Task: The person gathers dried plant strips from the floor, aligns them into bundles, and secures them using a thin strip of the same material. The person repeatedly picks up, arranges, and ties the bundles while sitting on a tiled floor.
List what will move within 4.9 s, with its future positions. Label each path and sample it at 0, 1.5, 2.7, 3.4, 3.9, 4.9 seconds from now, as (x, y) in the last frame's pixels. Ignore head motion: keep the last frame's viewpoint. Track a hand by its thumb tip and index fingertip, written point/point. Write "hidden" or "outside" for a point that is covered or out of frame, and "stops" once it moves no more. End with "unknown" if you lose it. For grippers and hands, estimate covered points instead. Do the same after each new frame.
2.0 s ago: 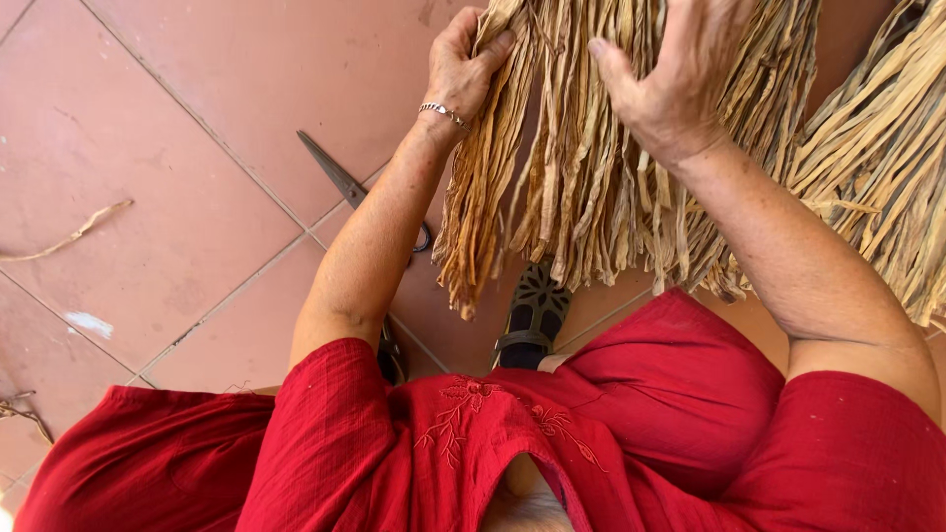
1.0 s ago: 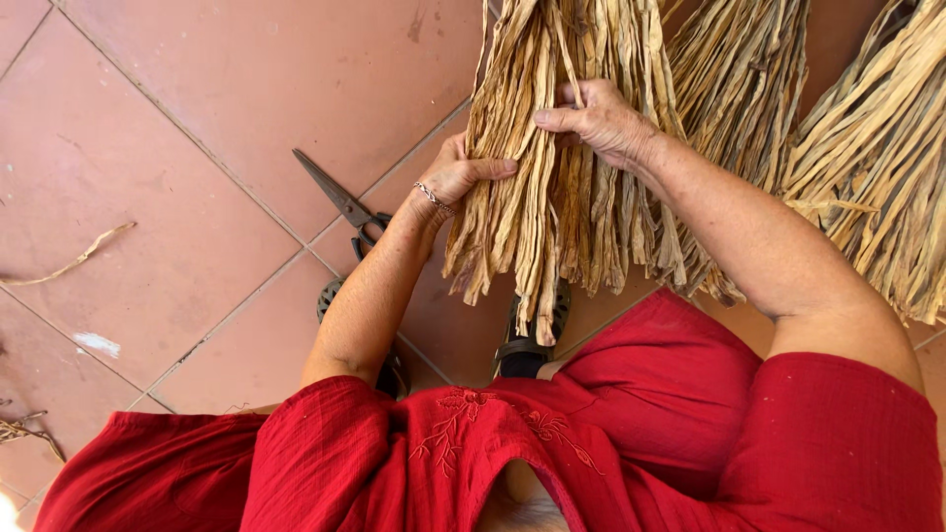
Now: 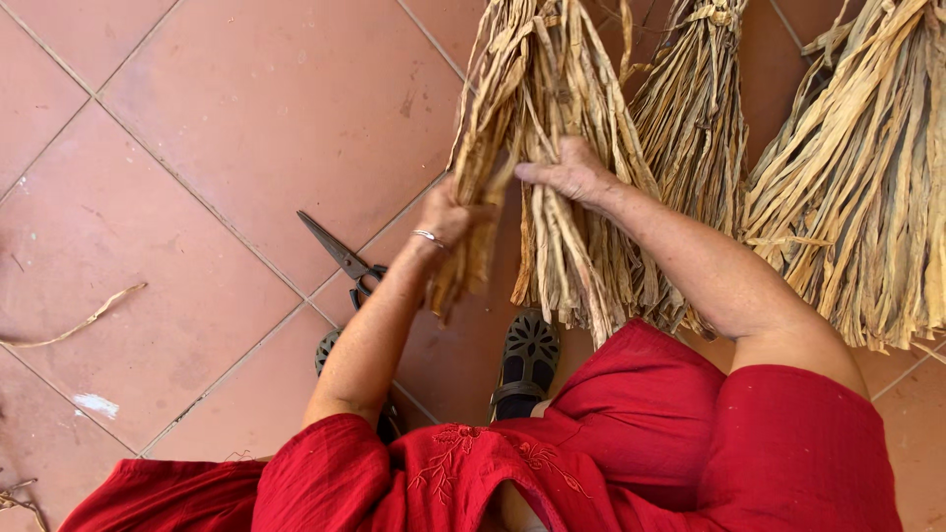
tied bundle of thin tan strips: (554, 126) (541, 120) (504, 119) (470, 140) (474, 122) (446, 113)
left hand: (489, 206)/(482, 186) (474, 201)/(473, 211) (480, 201)/(434, 170) (465, 191)/(454, 190) (408, 179)/(399, 178) (388, 160)/(357, 117)
right hand: (525, 172)/(546, 164) (496, 153)/(506, 162) (504, 162)/(525, 126) (459, 169)/(488, 135) (538, 141)/(553, 119) (635, 59)/(674, 14)

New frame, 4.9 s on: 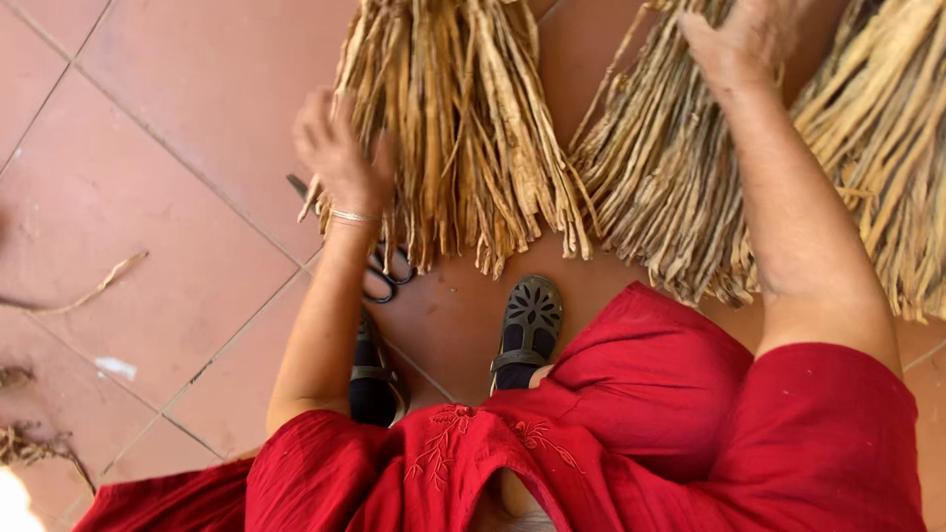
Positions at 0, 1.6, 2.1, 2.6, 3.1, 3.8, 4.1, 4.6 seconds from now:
tied bundle of wide tan strips: hidden outside outside outside (19, 356) (76, 207) (105, 190) (215, 147)
left hand: (389, 135)/(351, 90) (75, 251)/(42, 248) (84, 307)/(78, 312) (96, 274)/(99, 261) (329, 269)/(317, 210) (217, 179)/(162, 139) (243, 80)/(197, 46) (238, 39)/outside
right hand: (689, 23)/outside (684, 86)/(717, 36) (624, 119)/(623, 84) (519, 181)/(510, 158) (421, 217)/(409, 193) (397, 158)/(381, 112) (336, 187)/(356, 96) (386, 117)/(410, 100)

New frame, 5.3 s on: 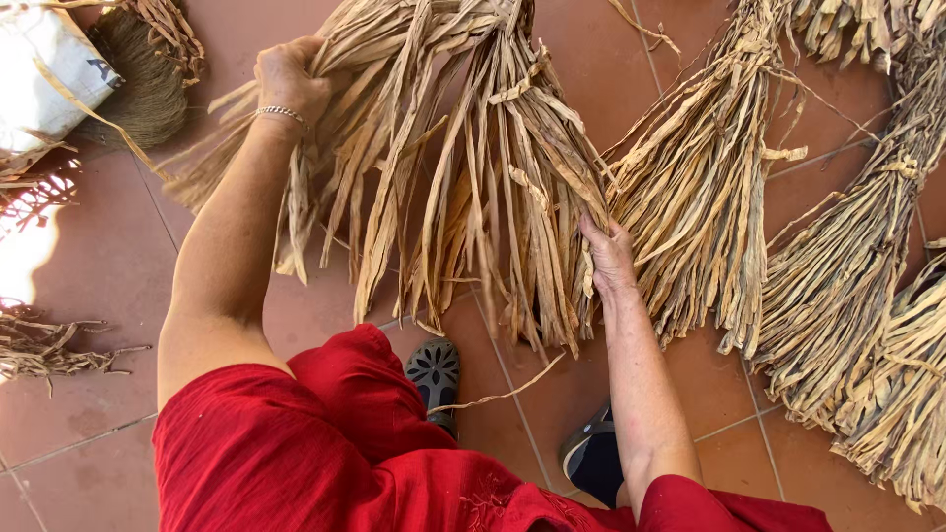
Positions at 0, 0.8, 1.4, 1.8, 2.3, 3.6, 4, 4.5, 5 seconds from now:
tied bundle of wide tan strips: (458, 118) (523, 138) (550, 159) (541, 137) (513, 154) (458, 124) (537, 74) (554, 79) (554, 79)
slim bundle of crinkled dried strips: (41, 343) (41, 343) (41, 343) (41, 343) (41, 343) (41, 343) (41, 343) (41, 343) outside
left hand: (351, 71)/(337, 40) (530, 238)/(544, 179) (521, 217)/(491, 99) (510, 191)/(491, 148) (482, 152)/(473, 159) (409, 149)/(375, 92) (385, 54)/(377, 29) (93, 176)/(49, 163) (60, 274)/(54, 277)
right hand: (576, 221)/(589, 208) (567, 123)/(631, 72) (628, 139)/(630, 119) (675, 124)/(654, 98) (594, 144)/(636, 135) (507, 201)/(550, 169) (558, 191)/(580, 171) (441, 282)/(440, 224) (444, 293)/(433, 230)

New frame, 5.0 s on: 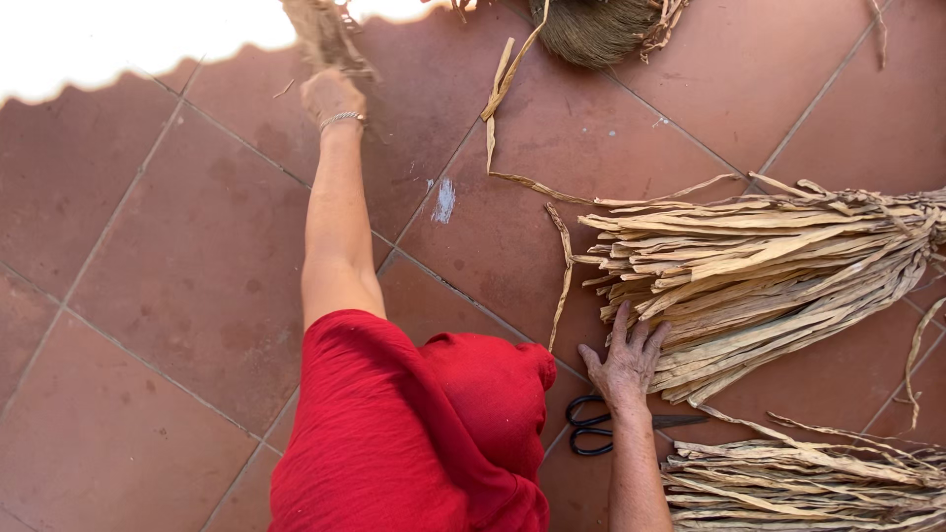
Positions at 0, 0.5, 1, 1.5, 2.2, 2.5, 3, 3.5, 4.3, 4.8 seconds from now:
slim bundle of crinkled dried strips: (322, 33) (462, 182) (546, 154) (787, 306) outside outside outside outside outside outside
left hand: (355, 87)/(347, 85) (531, 189)/(557, 119) (443, 128)/(430, 108) unknown
right hand: (581, 352)/(627, 303) (591, 346)/(631, 307) (621, 358)/(655, 318) (868, 380)/(856, 329) outside outside outside outside outside outside

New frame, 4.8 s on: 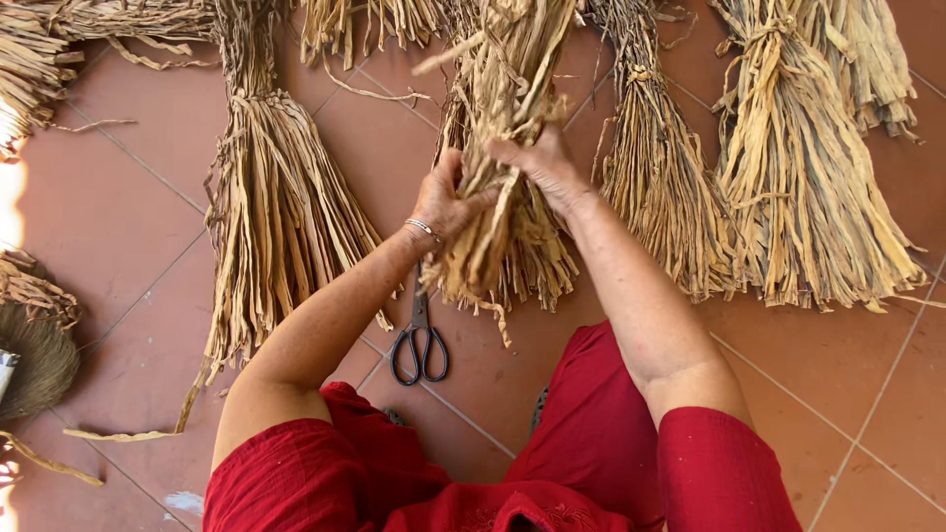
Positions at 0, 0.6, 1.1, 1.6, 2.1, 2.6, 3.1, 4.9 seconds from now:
slim bundle of crinkled dried strips: (503, 118) (494, 129) (486, 139) (480, 138) (462, 89) (512, 137) (505, 127) (120, 230)
left hand: (493, 195)/(476, 170) (495, 172)/(462, 131) (456, 166)/(453, 154) (473, 167)/(446, 131) (401, 152)/(396, 139) (474, 200)/(460, 165) (465, 157)/(457, 162) (29, 238)/(11, 246)
right hand: (501, 146)/(547, 93) (516, 126)/(526, 108) (496, 146)/(527, 127) (503, 154)/(533, 122) (555, 135)/(567, 101) (529, 115)/(588, 60) (531, 125)/(588, 87) (494, 95)/(494, 97)

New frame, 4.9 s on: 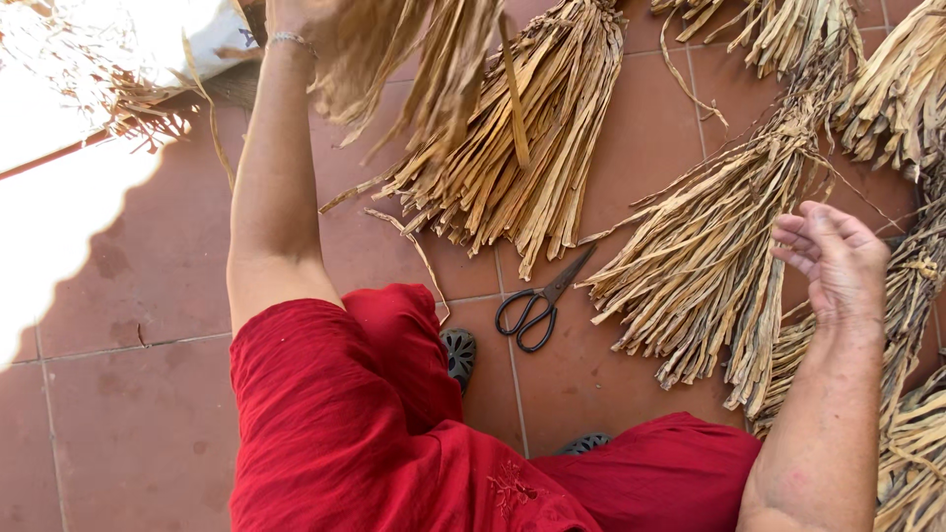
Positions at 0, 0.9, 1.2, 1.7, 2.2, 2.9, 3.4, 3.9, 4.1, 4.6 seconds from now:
thick bundle of broad golden strips: (308, 32) (308, 32) (309, 7) outside outside (558, 94) (458, 62) (655, 167) (670, 158) (705, 171)
left hand: (349, 4)/outside (354, 48)/(337, 28) (340, 29)/(322, 23) unknown
right hand: (812, 213)/(804, 211) (508, 295)/(527, 230) (503, 301)/(524, 231) (504, 303)/(526, 232) (540, 218)/(560, 177) (723, 162)/(695, 149) (691, 154)/(714, 114) (677, 165)/(704, 154) (701, 180)/(717, 173) (748, 175)/(759, 167)

